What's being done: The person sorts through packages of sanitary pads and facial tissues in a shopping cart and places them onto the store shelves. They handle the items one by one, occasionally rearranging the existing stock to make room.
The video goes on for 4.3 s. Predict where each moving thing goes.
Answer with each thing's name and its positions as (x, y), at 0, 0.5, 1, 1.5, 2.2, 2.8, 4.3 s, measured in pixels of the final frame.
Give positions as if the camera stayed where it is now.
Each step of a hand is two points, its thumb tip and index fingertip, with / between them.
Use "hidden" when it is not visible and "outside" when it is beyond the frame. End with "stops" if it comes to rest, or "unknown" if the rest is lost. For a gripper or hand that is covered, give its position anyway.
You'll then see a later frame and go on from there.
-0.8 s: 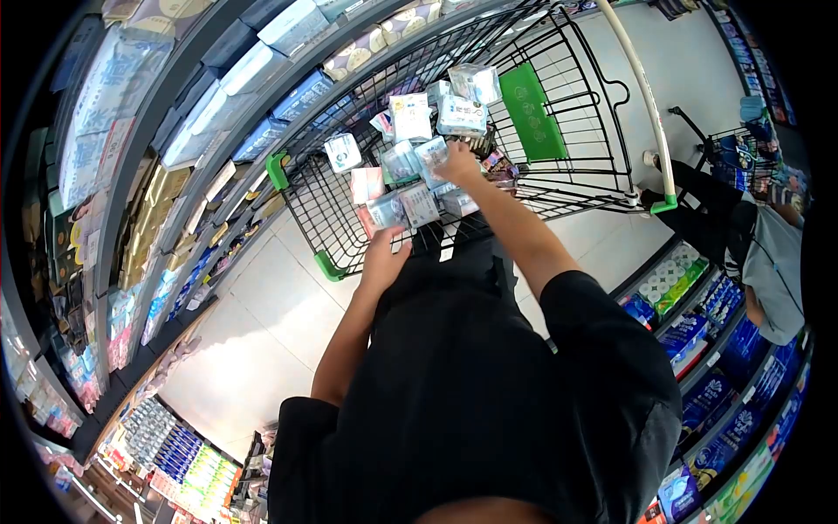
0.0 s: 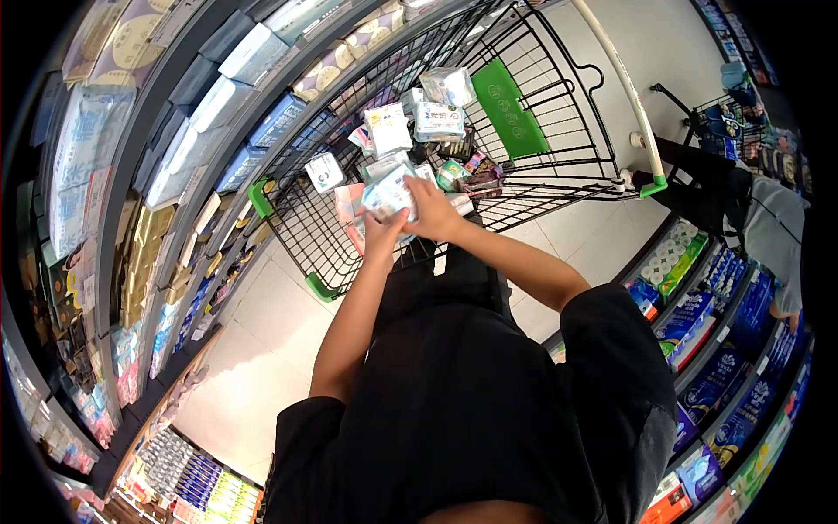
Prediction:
light blue cartoon-print pad pack: (389, 195) (385, 238) (386, 236) (405, 226) (453, 183) (443, 180) (458, 137)
light blue and white pad pack: (440, 122) (432, 121) (429, 121) (441, 144) (501, 157) (485, 147) (480, 106)
left hand: (405, 210)/(386, 202) (380, 242)/(372, 235) (384, 246)/(373, 241) (400, 234)/(392, 232) (456, 195)/(441, 187) (447, 191)/(432, 186) (457, 205)/(436, 203)
right hand: (402, 226)/(410, 176) (438, 137)/(451, 113) (449, 142)/(457, 113) (446, 161)/(459, 151) (513, 177)/(511, 156) (502, 163)/(500, 132) (511, 183)/(504, 163)

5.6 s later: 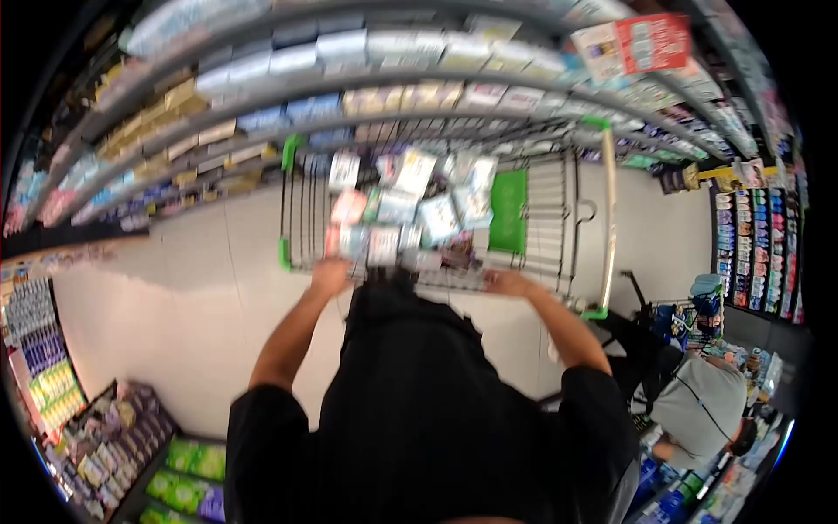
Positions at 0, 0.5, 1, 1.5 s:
pale blue-gray wrapped pack: (397, 207) (397, 207) (379, 195) (399, 190)
gray-blue wrapped pack: (352, 241) (352, 241) (354, 223) (369, 220)
left hand: (354, 282)/(349, 265) (362, 276)/(357, 265) (358, 246)/(345, 231) (370, 239)/(359, 227)
right hand: (484, 291)/(484, 276) (400, 222)/(401, 211) (401, 217)/(407, 198) (414, 222)/(425, 204)

